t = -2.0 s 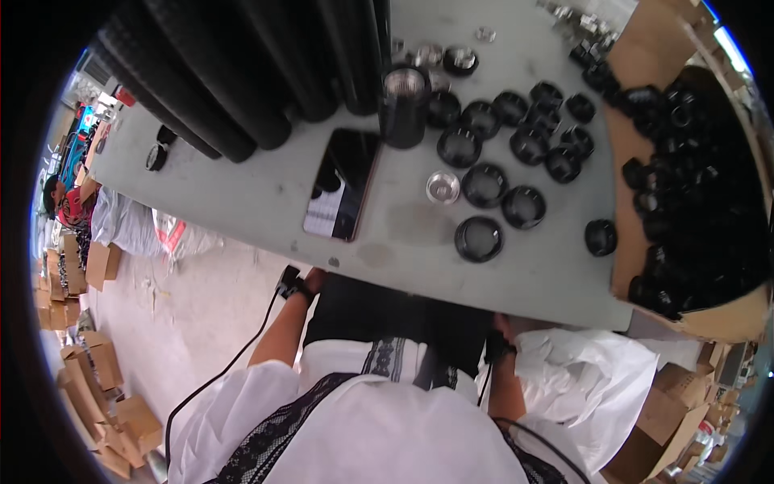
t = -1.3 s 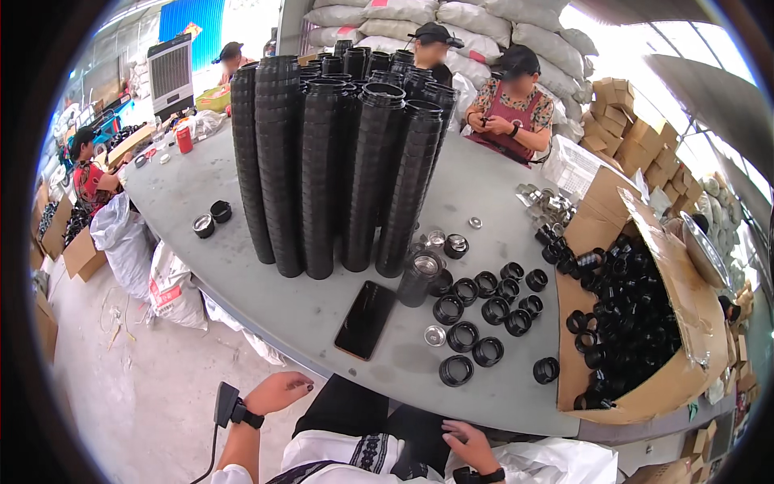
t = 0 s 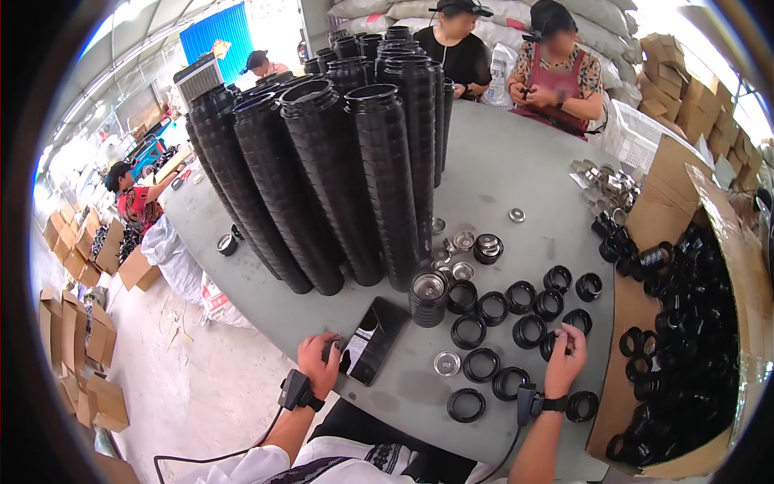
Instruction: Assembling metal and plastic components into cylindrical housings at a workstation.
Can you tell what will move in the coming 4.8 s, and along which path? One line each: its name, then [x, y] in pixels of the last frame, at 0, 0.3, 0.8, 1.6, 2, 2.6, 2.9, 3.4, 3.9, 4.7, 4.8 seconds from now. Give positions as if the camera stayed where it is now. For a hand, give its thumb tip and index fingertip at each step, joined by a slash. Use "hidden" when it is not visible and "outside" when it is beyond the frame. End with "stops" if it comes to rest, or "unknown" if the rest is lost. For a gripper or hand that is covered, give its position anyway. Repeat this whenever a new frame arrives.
black plastic ring: [582, 407] [582, 407] [582, 407] [582, 407] [582, 407] [582, 407] [582, 407] [582, 407] [582, 407] [564, 384] [562, 380]
left hand: [333, 349]/[336, 340] [334, 348]/[334, 341] [333, 350]/[336, 341] [335, 349]/[336, 340] [332, 348]/[333, 338] outside outside outside outside [302, 359]/[304, 360] [292, 354]/[294, 354]
right hand: [563, 337]/[562, 327] [563, 337]/[563, 329] [566, 336]/[566, 328] [568, 335]/[569, 326] [567, 334]/[568, 326] [572, 335]/[573, 328] [577, 335]/[578, 328] [580, 387]/[583, 380] [565, 453]/[587, 440] [552, 389]/[586, 371] [549, 385]/[583, 367]

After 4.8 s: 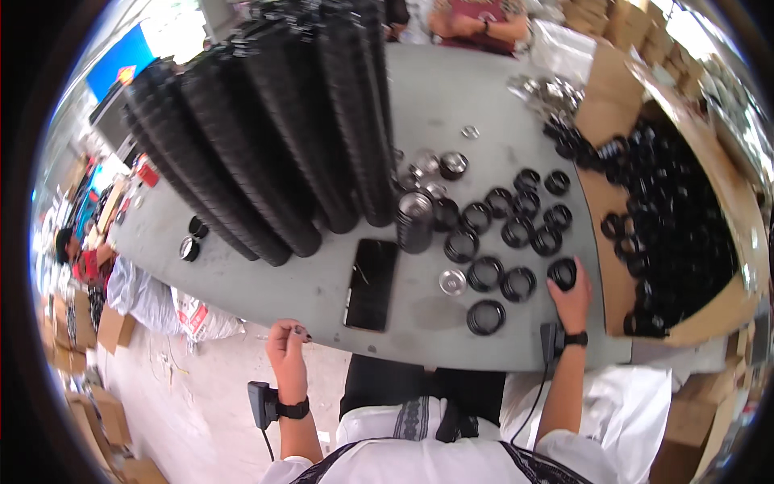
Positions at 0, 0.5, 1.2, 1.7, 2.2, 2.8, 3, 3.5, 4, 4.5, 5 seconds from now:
black plastic ring: [562, 273] [562, 272] [569, 274] [561, 273] [564, 277] [559, 257] [538, 222] [487, 211] [487, 218] [478, 218] [478, 218]
left hand: [297, 329]/[300, 328] [462, 400]/[456, 383] [515, 453]/[506, 435] [454, 451]/[456, 442] [231, 398]/[247, 393] [237, 465]/[271, 445] [244, 467]/[268, 441] [241, 436]/[249, 410] [193, 366]/[208, 373] [263, 264]/[277, 264] [441, 181]/[439, 166]
right hand: [550, 284]/[576, 259] [550, 283]/[576, 257] [561, 281]/[586, 258] [551, 284]/[577, 259] [553, 287]/[579, 263] [550, 271]/[580, 244] [534, 233]/[565, 203] [487, 226]/[498, 191] [487, 234]/[495, 197] [491, 237]/[497, 190] [514, 285]/[528, 254]

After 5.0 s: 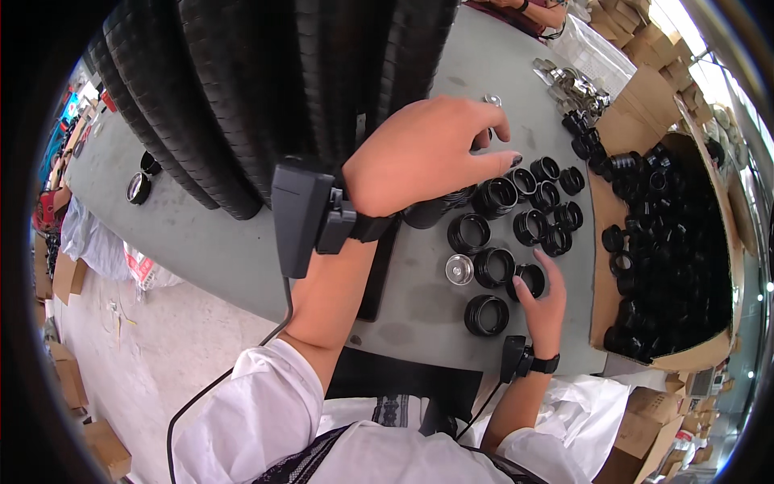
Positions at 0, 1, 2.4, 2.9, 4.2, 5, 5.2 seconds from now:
black plastic ring: [530, 226] [523, 235] [504, 242] stops
round metal insert: [492, 100] [492, 100] hidden [497, 167] hidden hidden hidden
left hand: [499, 156]/[494, 135] [399, 191]/[410, 181] [430, 219]/[429, 210] [412, 203]/[417, 193] [417, 196]/[422, 189] [414, 192]/[418, 186] [412, 191]/[415, 186]
right hand: [519, 281]/[539, 252] [516, 255]/[534, 213] [488, 118]/[493, 104] [511, 183]/[513, 176] [495, 131]/[494, 119] [499, 152]/[500, 136] [498, 148]/[497, 136]

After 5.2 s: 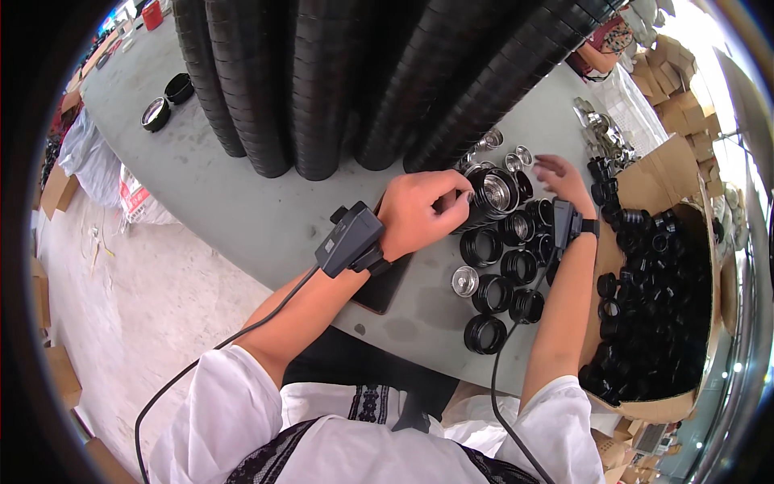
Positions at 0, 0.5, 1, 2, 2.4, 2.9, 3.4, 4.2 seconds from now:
left hand: [458, 197]/[461, 193] [461, 199]/[467, 194] [457, 190]/[463, 185] [458, 186]/[463, 184] [457, 184]/[464, 184] [457, 182]/[463, 182] [456, 183]/[462, 183] [452, 170]/[452, 165]
right hand: [531, 175]/[533, 163] [524, 166]/[523, 161] [530, 163]/[533, 161] [508, 292]/[522, 268] [506, 292]/[521, 265] [503, 297]/[524, 258] [505, 293]/[520, 266] [499, 285]/[521, 260]

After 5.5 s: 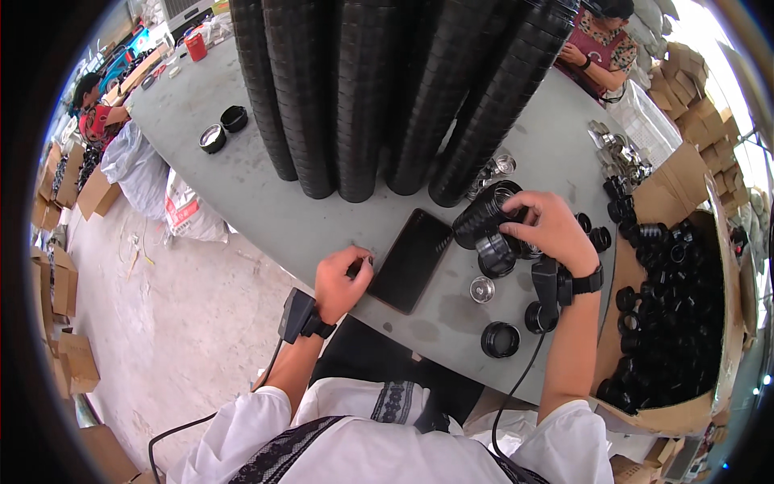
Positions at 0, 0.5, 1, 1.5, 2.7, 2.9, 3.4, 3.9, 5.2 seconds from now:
black plastic ring: [496, 254] [460, 280] [474, 285] [513, 191] [520, 195] stops
round metal insert: [481, 289] [481, 289] [481, 289] [481, 289] [481, 289] [481, 289] [507, 300] [501, 258] [501, 258]
right hand: [512, 233]/[510, 213] [495, 263]/[504, 245] [477, 310]/[488, 296] [522, 214]/[524, 201] [546, 241]/[554, 224] [506, 274]/[521, 244] [509, 306]/[519, 290] [520, 262]/[525, 251] [502, 180]/[505, 162]

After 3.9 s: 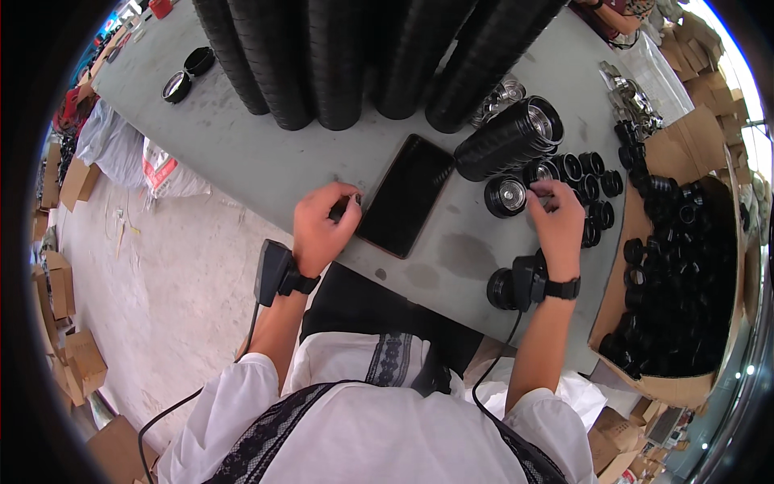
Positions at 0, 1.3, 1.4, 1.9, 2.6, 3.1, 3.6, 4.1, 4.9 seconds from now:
round metal insert: hidden hidden hidden [566, 171] [570, 201] stops
round metal insert: hidden hidden hidden hidden hidden hidden [571, 114] [597, 228] [587, 244]
right hand: [530, 200]/[535, 187] [508, 108]/[511, 88] [511, 106]/[512, 95] [569, 186]/[572, 171] [569, 222]/[571, 205] [543, 131]/[542, 114] [571, 130]/[574, 122] [593, 241]/[599, 235] [578, 251]/[588, 243]

